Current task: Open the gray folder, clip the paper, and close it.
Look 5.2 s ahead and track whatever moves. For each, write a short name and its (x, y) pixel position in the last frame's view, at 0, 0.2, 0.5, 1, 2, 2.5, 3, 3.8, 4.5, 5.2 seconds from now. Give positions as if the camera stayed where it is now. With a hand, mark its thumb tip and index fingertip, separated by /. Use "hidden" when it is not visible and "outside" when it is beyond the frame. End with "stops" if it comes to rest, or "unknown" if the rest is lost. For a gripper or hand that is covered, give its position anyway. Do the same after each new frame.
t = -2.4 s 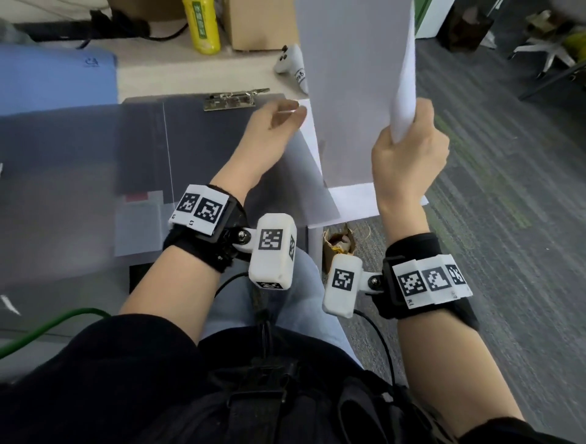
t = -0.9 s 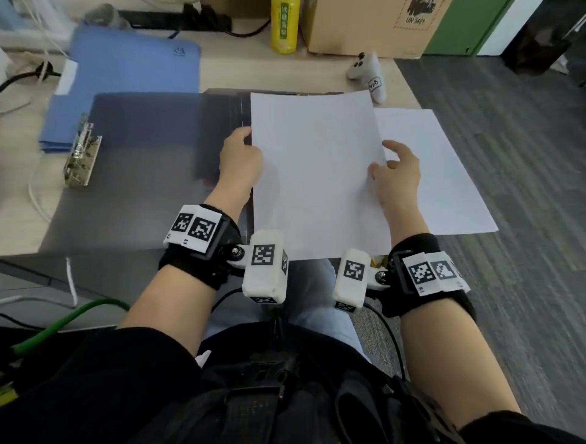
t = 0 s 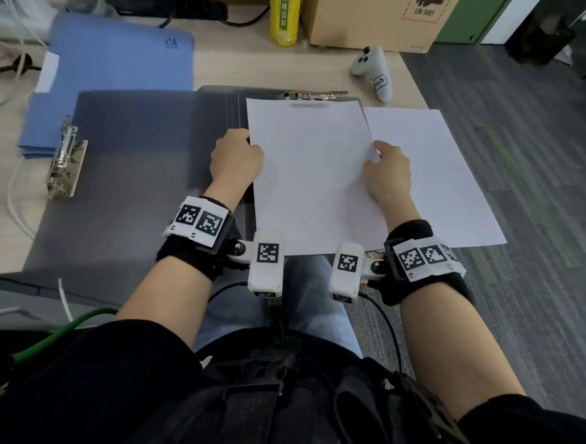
white paper sheets: (313, 174) (312, 174) (311, 173) (311, 173) (310, 179) (312, 187) (316, 184) (316, 184) (314, 172) (314, 172)
left hand: (242, 154)/(244, 153) (242, 155)/(241, 153) (243, 153)/(244, 155) (254, 143)/(251, 135) (260, 114)/(282, 107) (262, 114)/(284, 108) (264, 116)/(285, 110) (265, 114)/(287, 108) (320, 174)/(323, 174) (409, 223)/(415, 207)
right hand: (377, 166)/(374, 150) (373, 165)/(371, 152) (372, 164)/(374, 150) (365, 166)/(367, 157) (306, 77)/(317, 91) (276, 67)/(293, 97) (275, 96)/(303, 92) (288, 90)/(309, 85) (357, 142)/(350, 132) (441, 207)/(447, 191)

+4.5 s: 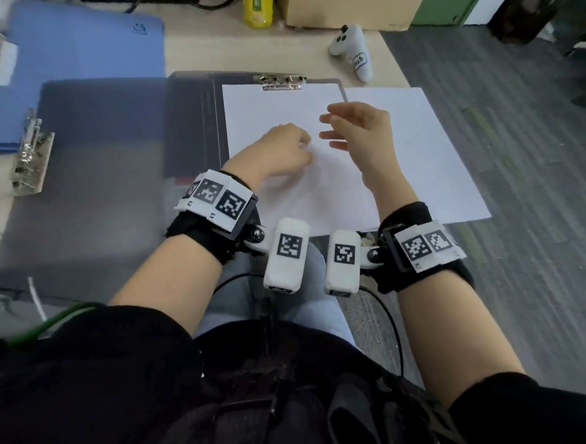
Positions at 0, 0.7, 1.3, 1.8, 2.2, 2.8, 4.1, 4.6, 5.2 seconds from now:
white paper sheets: (417, 151) (417, 151) (403, 149) (388, 128) (384, 126) (404, 115) (230, 69) (180, 63) (152, 146)
left hand: (300, 156)/(303, 156) (393, 201)/(398, 185) (396, 183)/(404, 179) (408, 155)/(405, 174) (400, 163)/(398, 181) (364, 146)/(378, 144) (132, 140)/(131, 148) (35, 121)/(42, 145) (9, 193)/(33, 182)
right hand: (335, 121)/(327, 110) (424, 183)/(430, 168) (437, 186)/(458, 167) (434, 178)/(431, 182) (402, 185)/(414, 169) (482, 159)/(468, 138) (249, 132)/(254, 132) (207, 115)/(209, 119) (178, 170)/(187, 160)

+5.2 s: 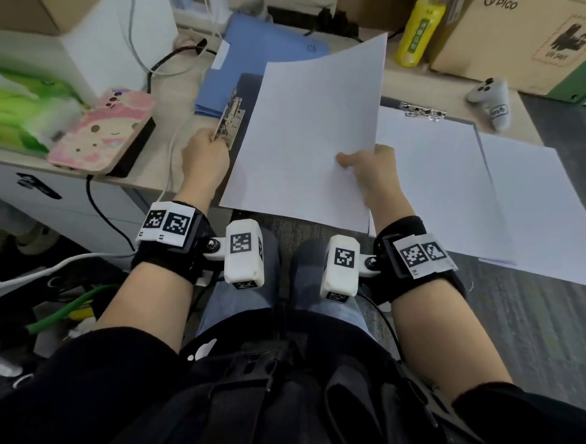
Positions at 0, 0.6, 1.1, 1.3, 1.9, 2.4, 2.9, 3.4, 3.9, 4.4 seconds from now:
gray clip folder: (377, 151) (377, 151) (377, 151) (377, 151) (377, 151) (377, 151) (377, 151) (377, 151) (354, 151) (355, 153)
white paper sheets: (307, 137) (286, 138) (283, 140) (284, 144) stops
left hand: (217, 142)/(228, 140) (215, 160)/(228, 136) (214, 160)/(230, 140) (213, 156)/(219, 142) (241, 118)/(240, 120) (248, 120)/(234, 94) (207, 90)/(232, 111) (207, 119)/(208, 128) (223, 110)/(235, 121) (218, 140)/(226, 129)
right hand: (335, 160)/(342, 154) (316, 156)/(321, 150) (313, 150)/(341, 133) (308, 156)/(350, 127) (306, 156)/(333, 141) (305, 157)/(330, 146) (307, 157)/(332, 145) (306, 157)/(334, 144) (305, 155)/(335, 143) (305, 155)/(339, 138)

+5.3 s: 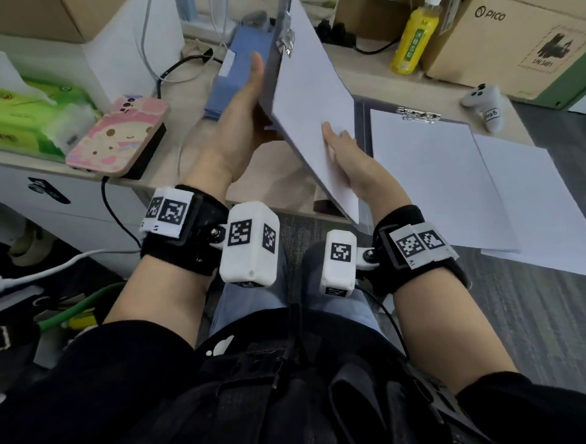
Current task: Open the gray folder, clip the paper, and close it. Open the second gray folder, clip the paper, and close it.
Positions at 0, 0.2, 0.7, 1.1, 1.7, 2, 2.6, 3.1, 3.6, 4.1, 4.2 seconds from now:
gray clip folder: (359, 146) (359, 136) (475, 127) (458, 171) (440, 172) (440, 164) (396, 115) (310, 72) (277, 57) (275, 63) (276, 63)
white paper sheets: (435, 174) (435, 174) (435, 174) (435, 174) (389, 237) (392, 221) (351, 187) hidden hidden hidden hidden
white paper sheets: (313, 105) (371, 137) hidden hidden hidden hidden hidden hidden hidden hidden hidden
left hand: (256, 67)/(297, 74) (358, 79)/(360, 59) (434, 137)/(445, 121) (422, 170)/(435, 163) (399, 165)/(359, 157) (403, 156)/(367, 140) (346, 106)/(321, 91) (259, 97)/(262, 88) (236, 75)/(239, 66) (224, 82)/(222, 67) (222, 82)/(220, 66)
right hand: (316, 118)/(335, 133) (351, 108)/(336, 122) (557, 123)/(539, 116) outside/(556, 183) (501, 209)/(501, 207) (485, 199)/(495, 205) (443, 151)/(448, 156) (358, 99)/(366, 100) (324, 98)/(323, 100) (316, 99)/(322, 91) (316, 98)/(320, 92)

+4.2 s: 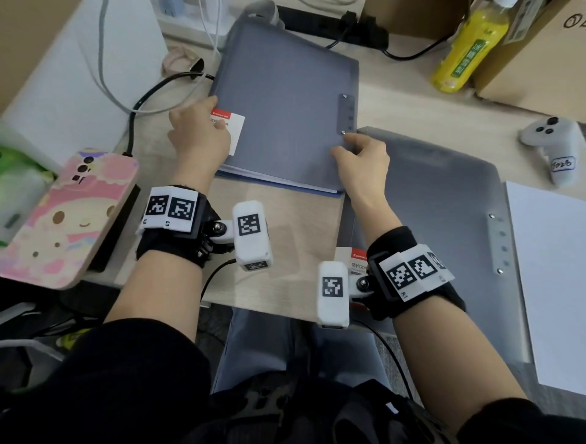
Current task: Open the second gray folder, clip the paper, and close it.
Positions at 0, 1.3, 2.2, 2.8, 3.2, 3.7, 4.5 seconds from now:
gray clip folder: (284, 105) (288, 122) stops
gray clip folder: (430, 227) (416, 218) (454, 224) (393, 236) (355, 237) (346, 233) (353, 214)
left hand: (213, 119)/(211, 94) (373, 240)/(367, 212) (395, 248)/(380, 227) (368, 244)/(375, 242) (219, 214)/(246, 206) (137, 224)/(142, 201) (194, 194)/(200, 193)
right hand: (335, 149)/(341, 133) (504, 281)/(521, 265) outside (432, 219)/(401, 170) (226, 242)/(260, 172) (216, 246)/(274, 178) (277, 236)/(329, 187)

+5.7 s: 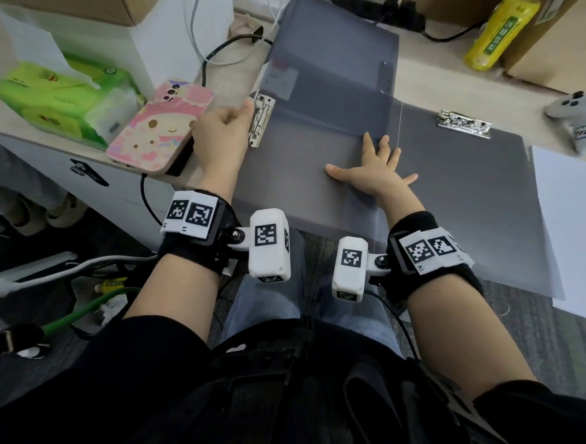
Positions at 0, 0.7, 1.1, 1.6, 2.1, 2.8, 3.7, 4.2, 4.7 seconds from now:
left hand: (251, 94)/(253, 127) (259, 95)/(266, 92) (297, 81)/(286, 63) (413, 110)/(414, 107) (448, 107)/(447, 113) (444, 111)/(443, 114) (484, 125)/(508, 123) (497, 125)/(524, 120) (544, 201)/(572, 201)
right hand: (324, 170)/(366, 137) (324, 169)/(366, 136) (338, 163)/(368, 136) (431, 140)/(458, 129) (440, 156)/(504, 139) (438, 155)/(500, 139) (450, 165)/(503, 138) (499, 150)/(506, 145) outside

